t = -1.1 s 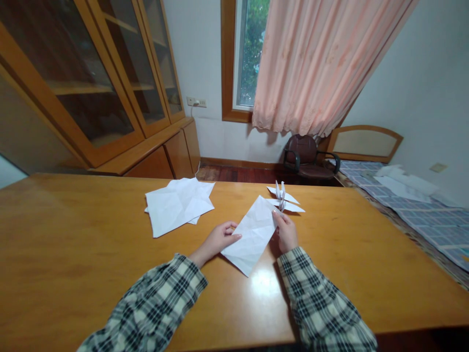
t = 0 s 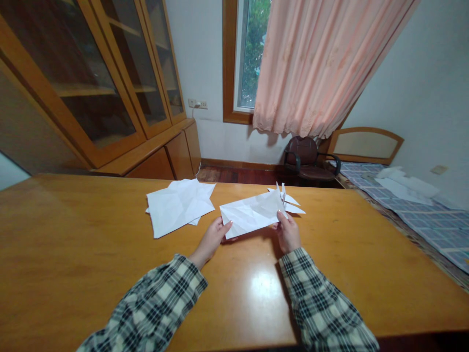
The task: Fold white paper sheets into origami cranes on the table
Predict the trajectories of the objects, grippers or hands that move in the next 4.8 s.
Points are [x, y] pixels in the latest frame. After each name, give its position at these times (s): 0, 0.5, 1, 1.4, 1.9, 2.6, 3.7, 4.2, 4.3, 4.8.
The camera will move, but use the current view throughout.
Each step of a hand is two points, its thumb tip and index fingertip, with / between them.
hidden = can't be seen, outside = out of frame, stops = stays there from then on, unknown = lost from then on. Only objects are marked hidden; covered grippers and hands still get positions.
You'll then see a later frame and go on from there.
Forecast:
folded white origami paper: [251, 213] [243, 211] [239, 207] [229, 214] [228, 216] [230, 219] [228, 213] stops
left hand: [233, 222]/[234, 218] [223, 216]/[221, 219] [232, 223]/[236, 221] [228, 221]/[229, 217] [229, 224]/[228, 220] [231, 224]/[229, 220] [230, 223]/[233, 220] [231, 224]/[236, 221] stops
right hand: [278, 212]/[277, 213] [270, 216]/[268, 218] [264, 218]/[265, 220] [258, 223]/[254, 223] [266, 225]/[272, 204] [261, 230]/[254, 227] [254, 233]/[250, 232] [256, 230]/[255, 232] [256, 230]/[256, 233] [255, 229]/[258, 229]

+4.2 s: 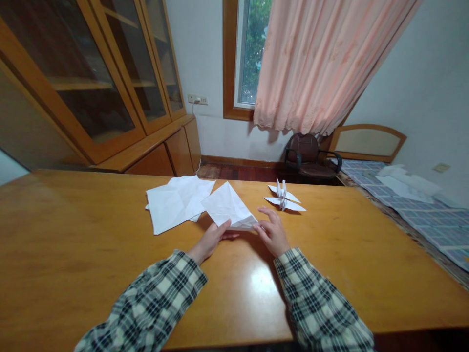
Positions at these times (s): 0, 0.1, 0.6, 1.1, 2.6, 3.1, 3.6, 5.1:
folded white origami paper: [229, 208] [229, 208] [229, 210] [235, 218] [241, 224] [235, 215] [232, 211] [237, 210]
left hand: [231, 221]/[235, 218] [233, 223]/[236, 217] [233, 222]/[235, 219] [237, 227]/[239, 226] [242, 236]/[242, 238] [239, 228]/[238, 235] [235, 224]/[239, 232] [243, 224]/[241, 239]

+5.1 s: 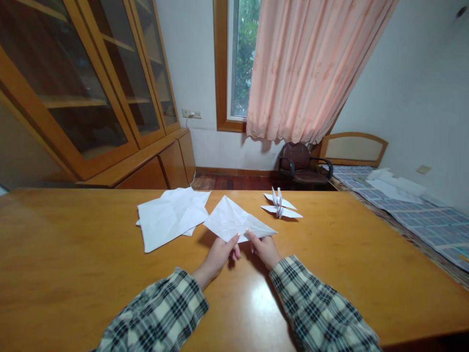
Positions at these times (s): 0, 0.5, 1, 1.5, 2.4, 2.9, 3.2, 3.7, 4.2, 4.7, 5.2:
folded white origami paper: [234, 221] [231, 220] [234, 220] [234, 218] [246, 213] [245, 214] [243, 214] [244, 213] [243, 216] stops
right hand: [248, 231]/[252, 249] [259, 223]/[261, 242] [272, 218]/[265, 239] [271, 218]/[265, 240] [261, 221]/[260, 238] [261, 222]/[259, 241] [261, 222]/[258, 239] [262, 221]/[257, 236] [260, 224]/[256, 236] [251, 230]/[251, 245] [260, 223]/[255, 243]

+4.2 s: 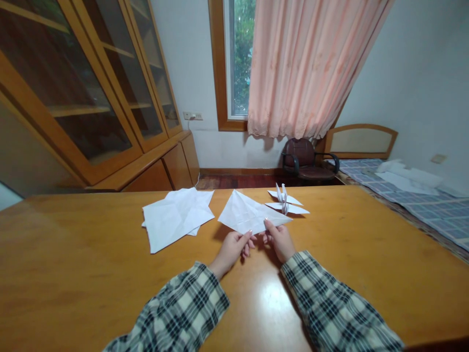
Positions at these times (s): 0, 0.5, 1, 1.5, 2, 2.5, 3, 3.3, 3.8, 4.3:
folded white origami paper: [248, 214] [249, 215] [247, 215] [246, 214] [248, 216] [246, 222] [238, 217] [246, 220] stops
left hand: [252, 232]/[254, 243] [253, 233]/[254, 247] [253, 232]/[254, 243] [249, 231]/[252, 240] [243, 228]/[236, 230] [239, 236]/[246, 215] [231, 221]/[237, 216] [238, 222]/[245, 218] [246, 228]/[248, 221] [241, 226]/[238, 218]
right hand: [265, 221]/[262, 234] [256, 228]/[257, 244] [266, 221]/[261, 241] [278, 215]/[270, 233] [278, 214]/[274, 228] [273, 217]/[264, 231] [266, 221]/[265, 217] [261, 225]/[258, 227] [265, 223]/[261, 225] [269, 222]/[270, 213]

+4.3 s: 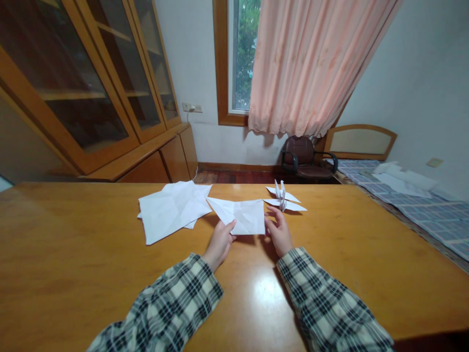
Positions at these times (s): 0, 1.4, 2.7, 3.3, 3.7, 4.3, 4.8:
left hand: [237, 221]/[235, 212] [238, 225]/[235, 210] [240, 219]/[244, 216] [245, 222]/[246, 219] [242, 221]/[245, 218] [248, 225]/[249, 223] [248, 225]/[249, 229]
right hand: [266, 218]/[267, 208] [255, 230]/[250, 225] [262, 218]/[264, 227] [261, 219]/[265, 225] [263, 218]/[263, 217] [268, 215]/[266, 216] [262, 218]/[262, 225]

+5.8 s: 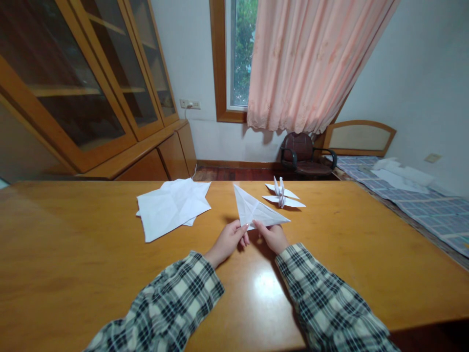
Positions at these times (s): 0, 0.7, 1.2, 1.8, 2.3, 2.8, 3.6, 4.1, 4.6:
folded white origami paper: [255, 211] [253, 209] [251, 209] [251, 209] [249, 208] [249, 208] [248, 207] [243, 203] [251, 216]
left hand: [249, 225]/[248, 233] [247, 223]/[245, 233] [245, 222]/[243, 233] [245, 222]/[243, 233] [244, 221]/[242, 232] [244, 221]/[242, 232] [243, 220]/[242, 233] [235, 214]/[237, 217] [239, 218]/[239, 218]
right hand: [255, 221]/[260, 236] [262, 215]/[260, 237] [264, 213]/[265, 233] [265, 212]/[267, 232] [273, 210]/[268, 230] [275, 208]/[271, 228] [281, 207]/[275, 222] [271, 211]/[268, 225] [266, 214]/[258, 226]

